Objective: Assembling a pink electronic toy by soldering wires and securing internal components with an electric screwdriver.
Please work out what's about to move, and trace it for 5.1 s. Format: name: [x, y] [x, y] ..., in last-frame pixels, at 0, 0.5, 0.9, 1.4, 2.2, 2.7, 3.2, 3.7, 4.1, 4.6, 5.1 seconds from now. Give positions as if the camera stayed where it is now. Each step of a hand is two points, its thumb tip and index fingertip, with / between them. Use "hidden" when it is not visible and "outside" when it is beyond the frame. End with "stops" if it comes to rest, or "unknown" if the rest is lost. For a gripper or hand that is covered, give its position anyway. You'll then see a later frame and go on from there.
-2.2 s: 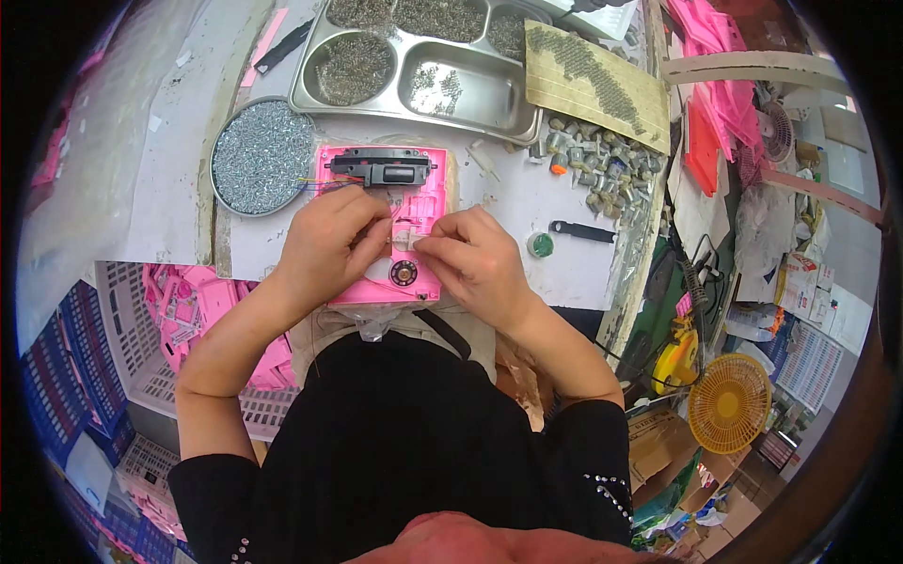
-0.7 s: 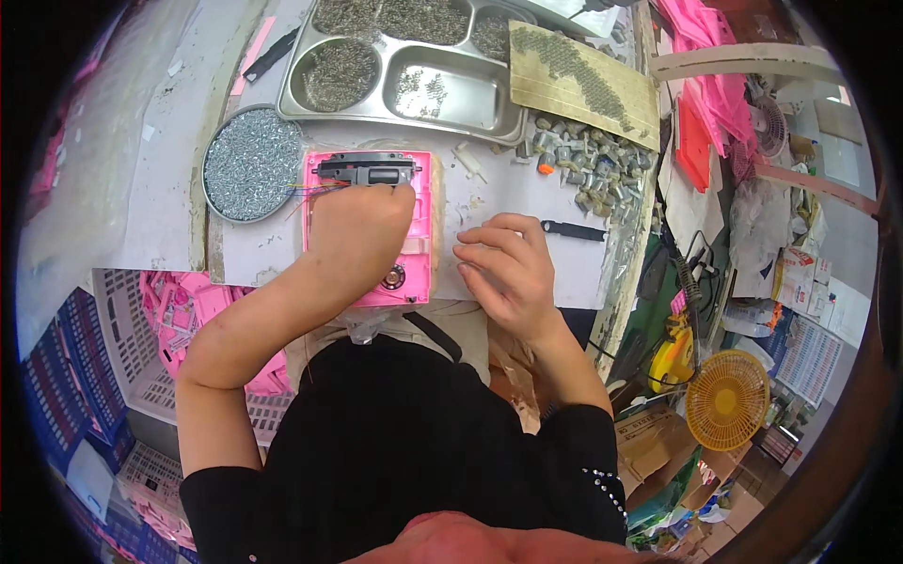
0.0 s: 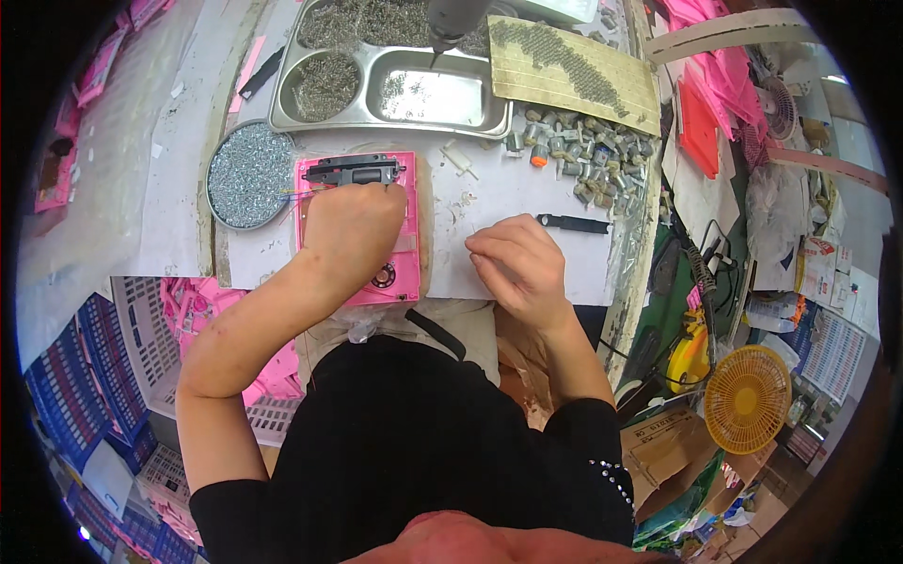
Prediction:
small silver motor with orange pulley: [539, 155] [539, 155] [539, 157] [422, 252] [596, 217] [552, 243] [542, 238] [485, 274] [450, 273] [445, 294] [396, 289]
tiny metal component: hidden hidden hidden hidden [542, 53] [574, 81] [438, 266] [452, 287] [437, 288] [427, 291] [385, 287]
left hand: [386, 210]/[379, 215] [396, 226]/[388, 217] [347, 262]/[348, 250] [404, 259]/[401, 232] [538, 62]/[528, 54] [561, 88]/[560, 82] [422, 271]/[434, 260] [443, 295]/[446, 263] [429, 297]/[427, 261] [415, 297]/[418, 280] [381, 293]/[371, 282]
right hand: [476, 255]/[473, 244] [557, 186]/[549, 169] [541, 164]/[543, 150] [430, 266]/[427, 226] [588, 243]/[586, 187] [545, 259]/[551, 227] [530, 249]/[540, 221] [483, 291]/[478, 246] [452, 294]/[441, 250] [440, 294]/[453, 241] [404, 303]/[396, 281]

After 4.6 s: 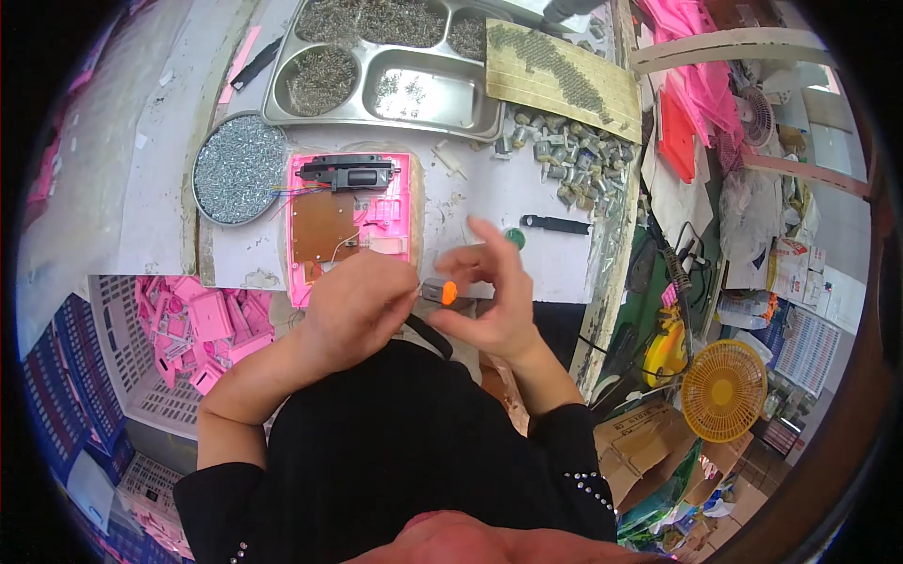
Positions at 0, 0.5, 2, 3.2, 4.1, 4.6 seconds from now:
small silver motor with orange pulley: [439, 292] [392, 287] [397, 213] hidden [393, 210] [393, 210]
tiny metal component: [420, 289] [379, 285] hidden hidden hidden hidden
thin blue wire: [286, 192] [286, 192] [339, 206] [378, 202] hidden hidden
left hand: [408, 295]/[414, 278] [375, 291]/[367, 280] [335, 223]/[332, 214] [368, 208]/[366, 201] [380, 218]/[376, 213] [379, 222]/[373, 218]
right hand: [432, 292]/[447, 240] [399, 301]/[395, 279] [405, 224]/[403, 203] [389, 215]/[395, 201] [669, 279]/[664, 275] [693, 307]/[677, 309]

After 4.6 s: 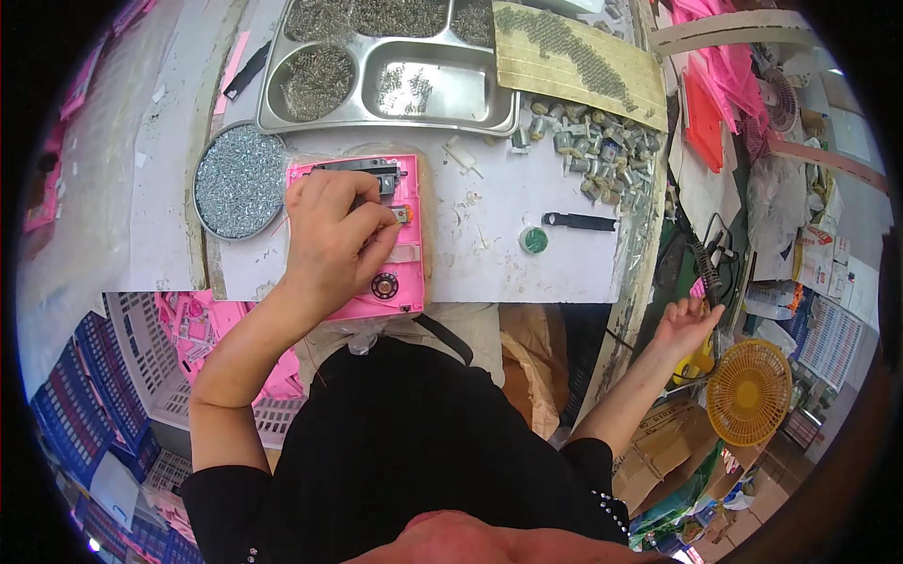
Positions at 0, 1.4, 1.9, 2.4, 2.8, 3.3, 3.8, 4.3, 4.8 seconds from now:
black-handled soldering iron: [708, 282] [466, 287] [477, 289] [486, 279] [481, 273] [472, 275] [488, 277] [488, 279] [473, 276]
left hand: [387, 228]/[381, 225] [387, 227]/[382, 223] [388, 228]/[382, 224] [392, 218]/[388, 216] [384, 219]/[383, 218] [382, 218]/[384, 218] [383, 219]/[384, 219] [383, 226]/[376, 206] [300, 221]/[295, 212]
right hand: [721, 303]/[705, 304] [452, 295]/[467, 277] [462, 296]/[480, 278] [463, 286]/[479, 267] [453, 279]/[471, 258] [450, 279]/[463, 260] [462, 281]/[480, 263] [466, 281]/[483, 262] [471, 272]/[492, 251]

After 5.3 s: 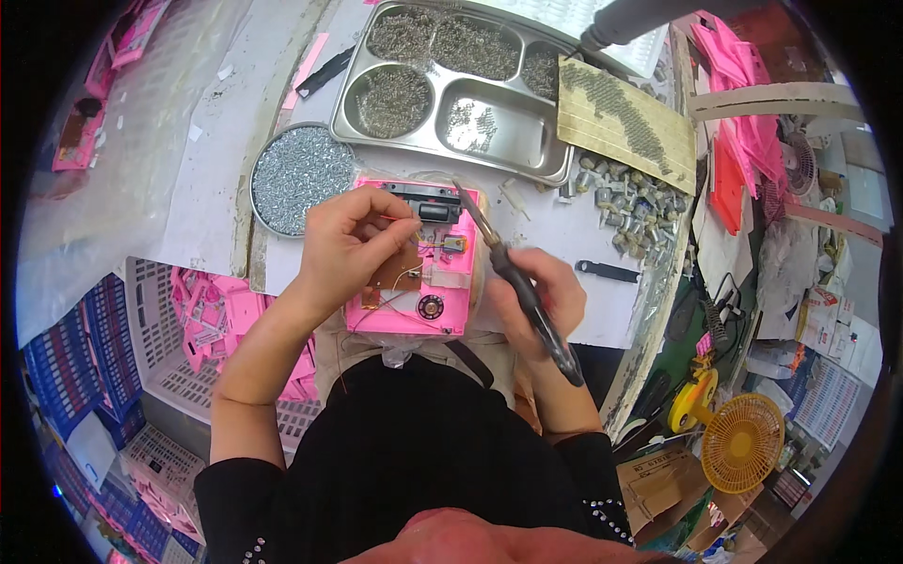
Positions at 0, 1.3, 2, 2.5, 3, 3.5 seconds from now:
black-handled soldering iron: [518, 282] [423, 234] [450, 240] [499, 274] [496, 308] [491, 304]
right hand: [478, 279]/[507, 245] [405, 234]/[409, 197] [426, 239]/[434, 202] [462, 280]/[483, 243] [477, 296]/[481, 279] [472, 292]/[474, 276]

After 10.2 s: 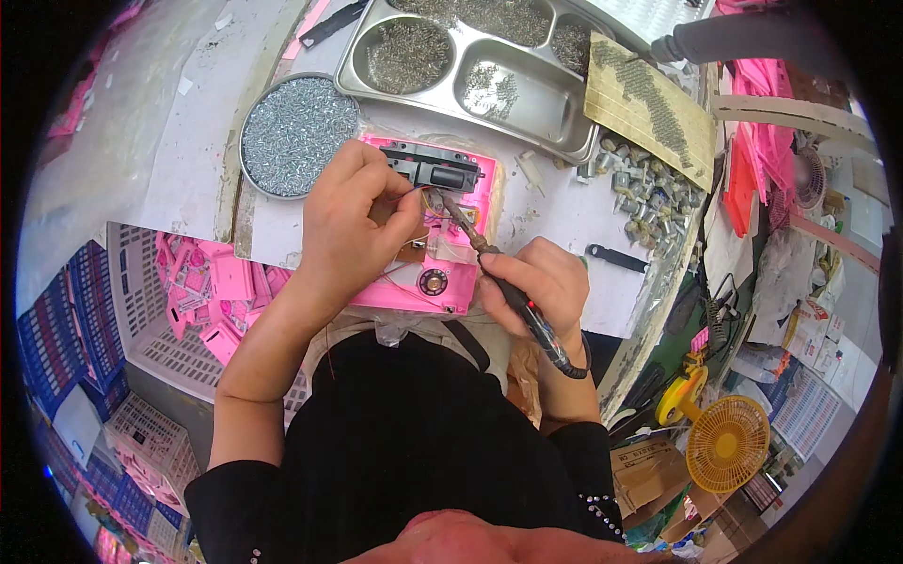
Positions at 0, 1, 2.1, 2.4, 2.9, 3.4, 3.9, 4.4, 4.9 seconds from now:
thin red wire: hidden [389, 189] [420, 189] stops
left hand: [410, 195]/[399, 192] [378, 218]/[376, 211] [409, 201]/[409, 194] stops

